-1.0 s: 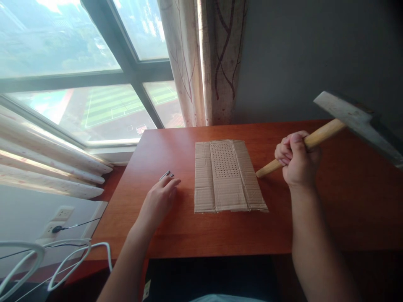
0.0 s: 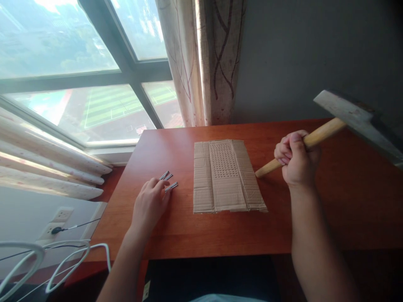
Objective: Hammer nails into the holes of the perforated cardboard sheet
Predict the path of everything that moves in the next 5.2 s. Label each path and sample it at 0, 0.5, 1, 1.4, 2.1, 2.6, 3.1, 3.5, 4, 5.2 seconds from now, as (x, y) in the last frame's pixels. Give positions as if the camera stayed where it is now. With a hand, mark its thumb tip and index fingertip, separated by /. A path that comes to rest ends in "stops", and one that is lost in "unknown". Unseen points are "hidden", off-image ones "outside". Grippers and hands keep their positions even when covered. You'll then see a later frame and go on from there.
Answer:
left hand: (170, 188)/(169, 185) (170, 181)/(170, 177) (169, 183)/(170, 177) (170, 183)/(172, 178) (180, 175)/(179, 166) (176, 174)/(175, 166) (168, 178)/(172, 171) (167, 182)/(170, 174) (169, 182)/(172, 175) (164, 178)/(166, 176)

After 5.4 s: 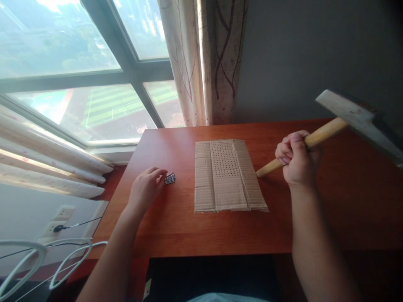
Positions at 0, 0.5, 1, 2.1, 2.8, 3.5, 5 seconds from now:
wooden-handled hammer: (329, 129) (328, 129) (329, 129) (329, 128) (326, 129) (326, 129) (273, 154)
steel nail: hidden hidden (167, 176) (237, 170) (238, 170) (239, 172) (240, 174)
left hand: (166, 176)/(167, 176) (165, 175)/(166, 178) (168, 174)/(167, 178) (236, 173)/(238, 174) (236, 174)/(238, 175) stops
right hand: (293, 134)/(290, 147) (293, 134)/(290, 147) (293, 134)/(291, 147) (297, 131)/(293, 145) (297, 132)/(290, 146) (297, 132)/(290, 146) (275, 169)/(285, 177)

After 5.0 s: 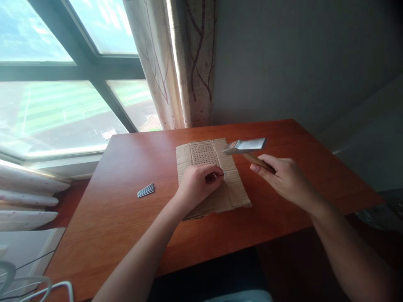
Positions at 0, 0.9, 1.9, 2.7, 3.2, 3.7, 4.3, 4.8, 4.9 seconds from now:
wooden-handled hammer: (249, 155) (245, 164) (249, 165) (236, 173) (295, 135) (295, 138) (292, 136) stops
left hand: (217, 179)/(221, 179) (218, 178)/(221, 180) (208, 179)/(213, 179) (208, 180)/(211, 179) (208, 179)/(211, 179) (208, 179)/(212, 178) (146, 182)/(148, 181) unknown
right hand: (252, 168)/(261, 174) (256, 178)/(273, 186) (256, 179)/(275, 189) (246, 184)/(260, 192) (277, 142)/(277, 161) (277, 141)/(275, 158) stops

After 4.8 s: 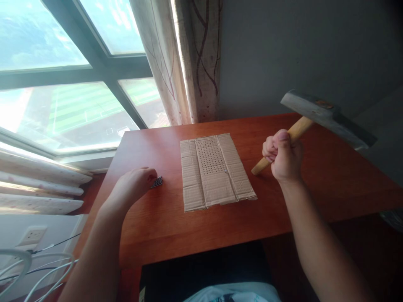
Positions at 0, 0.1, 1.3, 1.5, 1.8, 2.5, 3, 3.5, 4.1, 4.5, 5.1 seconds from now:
wooden-handled hammer: (299, 128) (300, 129) (301, 124) (301, 123) (301, 124) (261, 142) (258, 152) (244, 160) (247, 161) (246, 161) (244, 165)
steel nail: hidden (155, 179) (220, 168) (219, 168) (220, 168) (221, 169) stops
right hand: (282, 131)/(281, 149) (282, 130)/(282, 150) (282, 128)/(281, 148) (282, 128)/(281, 149) (282, 128)/(282, 148) (257, 153)/(265, 163) (261, 166)/(281, 177) (253, 170)/(274, 181) (253, 174)/(272, 183) (252, 174)/(270, 184) (250, 176)/(268, 186)

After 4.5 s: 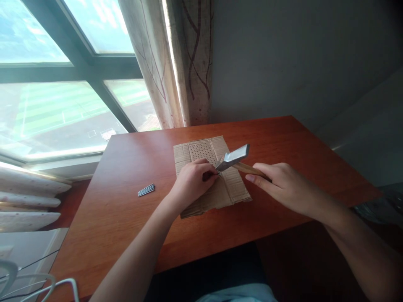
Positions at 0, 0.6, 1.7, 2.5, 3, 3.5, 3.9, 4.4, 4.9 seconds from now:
wooden-handled hammer: (240, 164) (238, 169) hidden (291, 127) (292, 132) (294, 133) (298, 133) stops
steel nail: hidden hidden hidden hidden hidden hidden (157, 171) (211, 168) (211, 171)
left hand: (213, 176)/(216, 178) (212, 176)/(216, 177) (208, 175)/(212, 174) (172, 159)/(175, 155) (147, 188)/(149, 190) unknown

